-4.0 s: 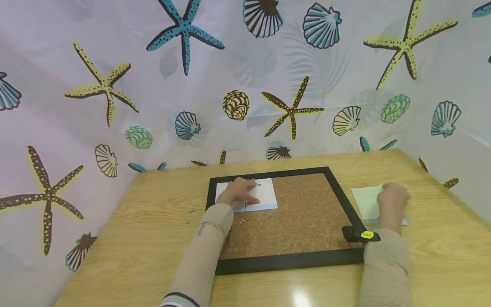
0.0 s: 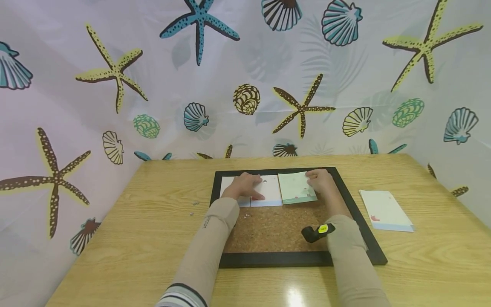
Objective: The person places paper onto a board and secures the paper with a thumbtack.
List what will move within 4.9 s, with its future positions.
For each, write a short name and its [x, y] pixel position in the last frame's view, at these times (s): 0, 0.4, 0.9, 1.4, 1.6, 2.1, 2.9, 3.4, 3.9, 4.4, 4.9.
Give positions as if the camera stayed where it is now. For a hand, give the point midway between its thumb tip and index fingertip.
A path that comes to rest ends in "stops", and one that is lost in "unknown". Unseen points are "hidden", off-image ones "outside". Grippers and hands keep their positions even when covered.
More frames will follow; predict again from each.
right hand: [306, 176] [305, 177] [305, 176] [303, 176] [303, 173] [288, 184] [286, 185] [290, 185] stops

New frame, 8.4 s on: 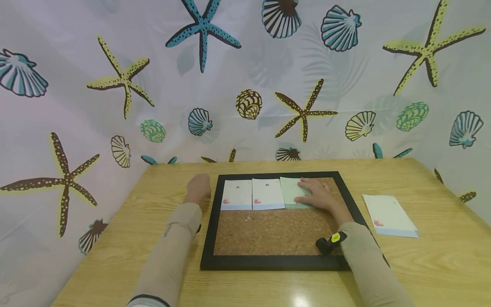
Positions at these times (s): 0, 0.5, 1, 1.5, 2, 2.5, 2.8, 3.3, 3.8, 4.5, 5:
left hand: [212, 189] [215, 186] [219, 184] [224, 181] [230, 182] [235, 183] [237, 182] [243, 183] [252, 184] [266, 182] [280, 181]

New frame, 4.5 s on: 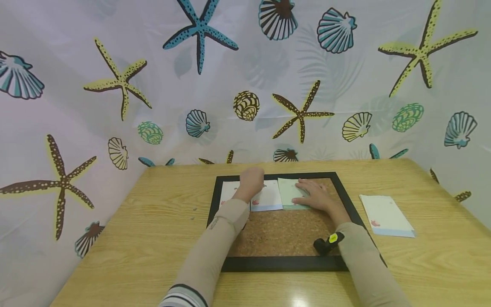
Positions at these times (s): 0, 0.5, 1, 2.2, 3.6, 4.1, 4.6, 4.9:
left hand: [264, 183] [278, 182] [289, 179] [292, 177] [290, 183] stops

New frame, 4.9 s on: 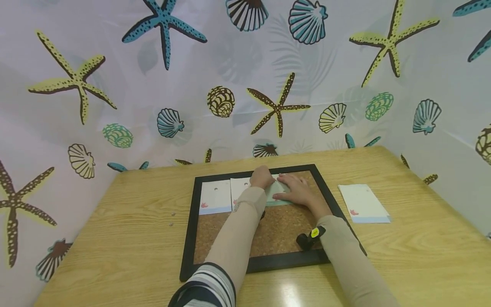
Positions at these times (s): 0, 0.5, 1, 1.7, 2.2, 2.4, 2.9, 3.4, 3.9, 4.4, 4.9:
right hand: [275, 185] [275, 185] [275, 185] [274, 184] [275, 185] [275, 185] [275, 181] [283, 175] [301, 173] [324, 175] [346, 186]

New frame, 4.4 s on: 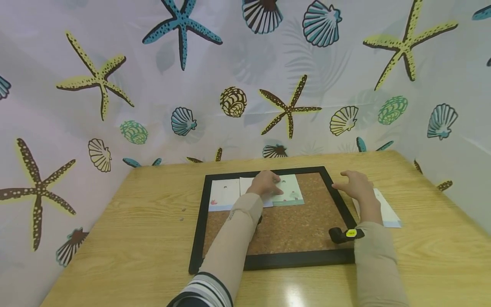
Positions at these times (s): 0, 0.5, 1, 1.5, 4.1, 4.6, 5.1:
white note paper with blue edge: [385, 210] [385, 210] [361, 207] [361, 207] hidden hidden [333, 183]
right hand: [334, 177] [356, 189] [360, 197] [361, 197] unknown

